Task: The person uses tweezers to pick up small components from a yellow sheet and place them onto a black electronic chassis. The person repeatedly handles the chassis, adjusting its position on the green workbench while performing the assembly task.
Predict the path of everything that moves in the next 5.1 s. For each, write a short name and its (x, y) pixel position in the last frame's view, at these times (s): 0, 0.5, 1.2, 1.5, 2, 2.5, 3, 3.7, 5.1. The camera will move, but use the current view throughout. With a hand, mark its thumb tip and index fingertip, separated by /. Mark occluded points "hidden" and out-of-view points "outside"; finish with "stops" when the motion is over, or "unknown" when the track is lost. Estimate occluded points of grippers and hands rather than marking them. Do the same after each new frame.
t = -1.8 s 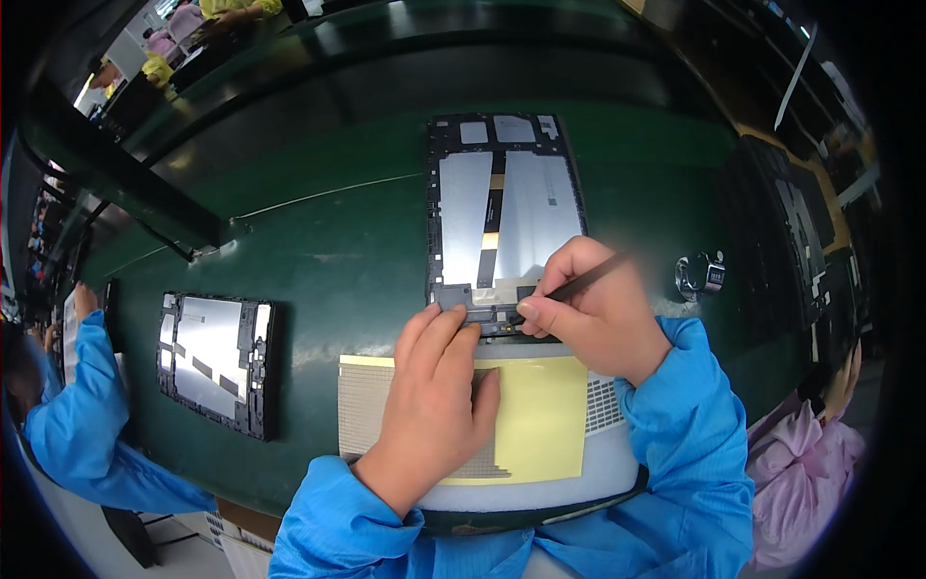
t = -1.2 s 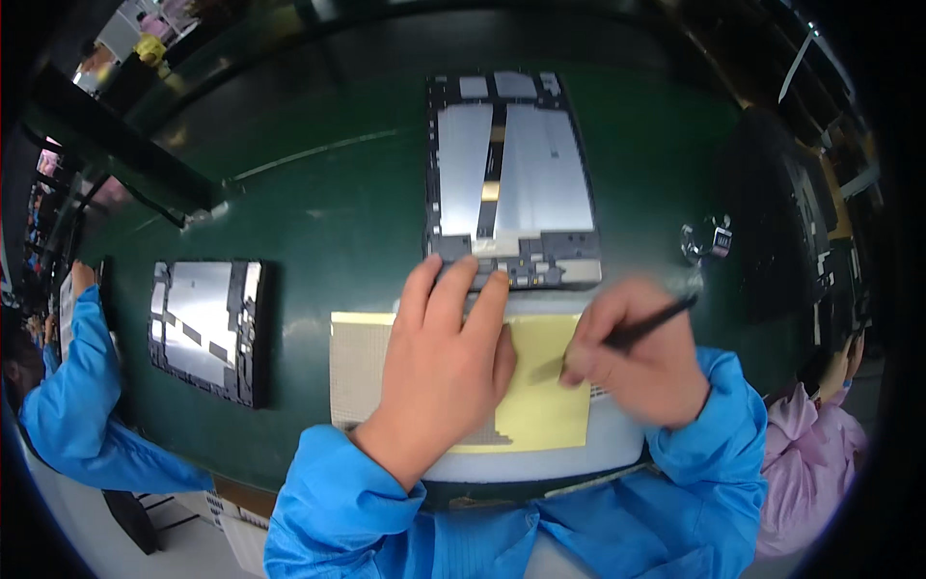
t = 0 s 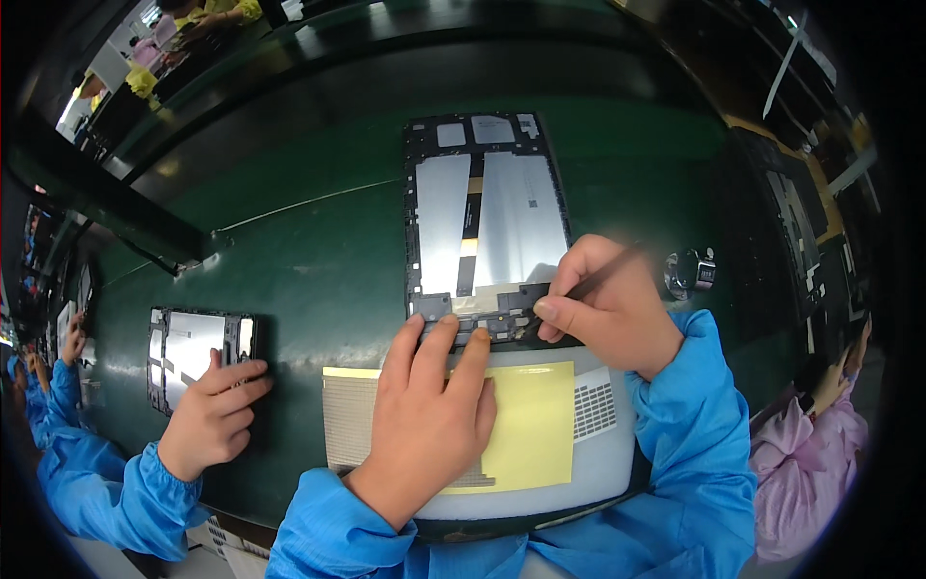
black tweezers: (582, 291) (588, 283) (589, 284) (587, 286) (588, 290) (593, 296) (592, 300) (598, 320) (646, 317)
right hand: (539, 307)/(561, 294) (541, 304)/(562, 294) (540, 306)/(561, 298) (540, 304)/(561, 296) (542, 307)/(560, 300) (545, 315)/(562, 306) (545, 317)/(561, 312) (549, 337)/(563, 327) (598, 341)/(612, 325)

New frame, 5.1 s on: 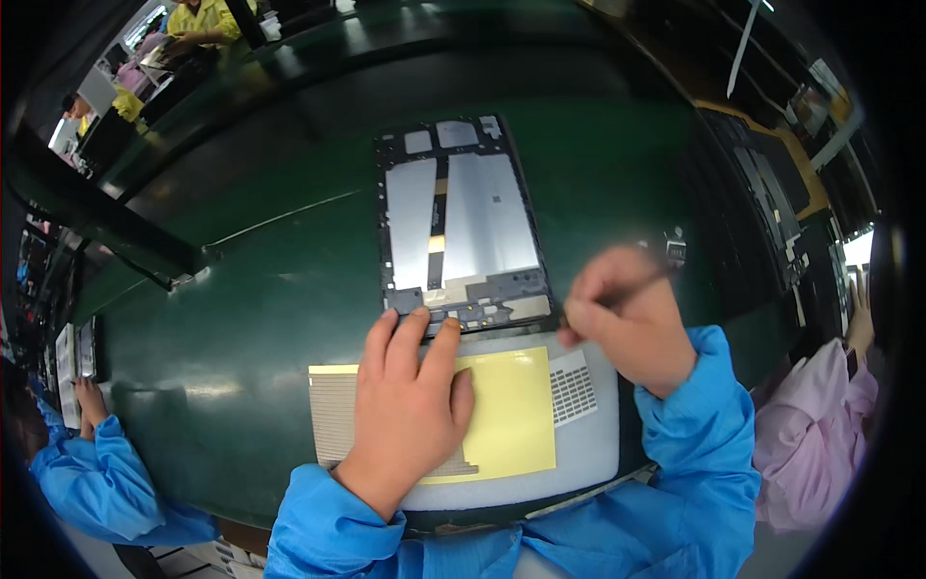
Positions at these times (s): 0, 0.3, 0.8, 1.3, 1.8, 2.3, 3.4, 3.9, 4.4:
black tablet chassis: (457, 221) (485, 225) (491, 221) (470, 224) (455, 223) (451, 216) (517, 223) (318, 355) (181, 402)
black tweezers: (615, 297) (622, 355) (622, 352) (628, 340) (603, 317) (544, 308) (554, 245) (556, 258) (548, 262)
left hand: (455, 378)/(450, 324) (445, 380)/(444, 323) (445, 382)/(444, 324) (453, 380)/(449, 326) (454, 381)/(445, 325) (461, 381)/(452, 339) (372, 282)/(358, 273) (277, 438)/(283, 404) (198, 438)/(163, 440)
right hand: (569, 323)/(582, 308) (581, 375)/(593, 361) (584, 371)/(596, 360) (601, 346)/(614, 338) (557, 328)/(575, 319) (496, 323)/(510, 315) (513, 269)/(530, 251) (520, 264)/(528, 258) (525, 265)/(525, 253)

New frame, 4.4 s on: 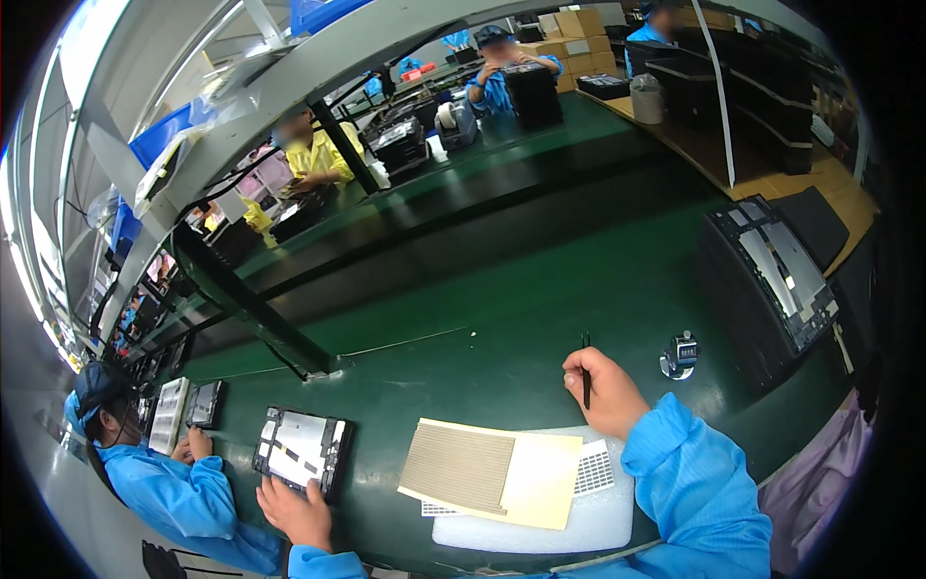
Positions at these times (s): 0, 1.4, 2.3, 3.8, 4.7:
clear plastic bag of yellow sheets: (171, 162) (171, 162) (171, 162) (166, 200) (492, 411)
left hand: (304, 482)/(274, 474) (531, 446)/(525, 408) (272, 319)/(276, 321) (162, 279)/(164, 279) (496, 539)/(502, 525)
right hand: (567, 378)/(569, 369) (574, 394)/(569, 371) (558, 420)/(549, 379) (560, 419)/(553, 393) (547, 429)/(556, 377)

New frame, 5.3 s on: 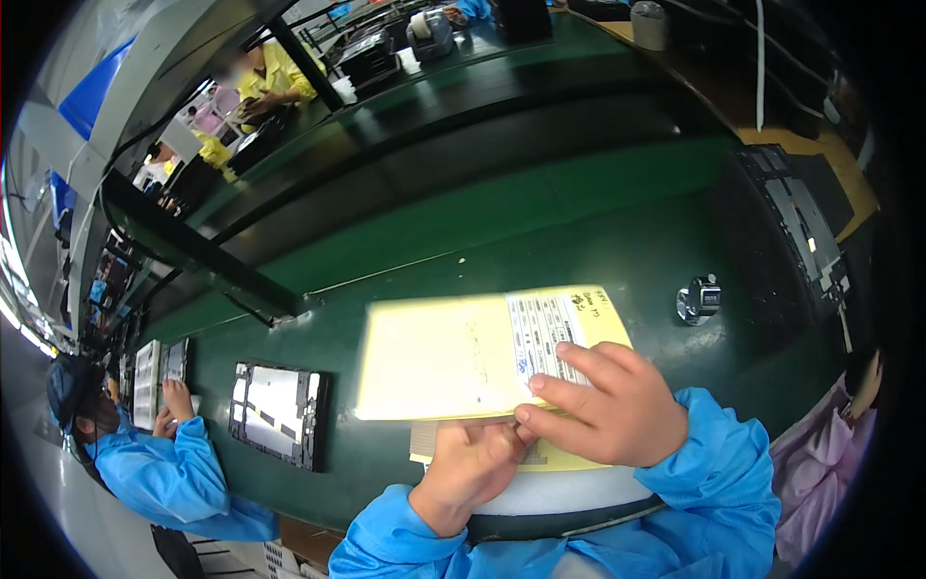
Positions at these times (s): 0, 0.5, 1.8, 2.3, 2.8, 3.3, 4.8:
clear plastic bag of yellow sheets: (495, 355) (452, 339) (541, 370) (518, 360) stops
left hand: (508, 416)/(516, 364) (466, 395)/(468, 349) (506, 419)/(498, 373) (494, 405)/(480, 364) (495, 406)/(480, 363) (495, 406)/(481, 367) (470, 391)/(482, 366)
right hand: (559, 416)/(536, 403) (576, 376)/(595, 293) (586, 321)/(574, 291) (559, 377)/(546, 331) (560, 377)/(544, 330) (558, 365)/(545, 333) unknown

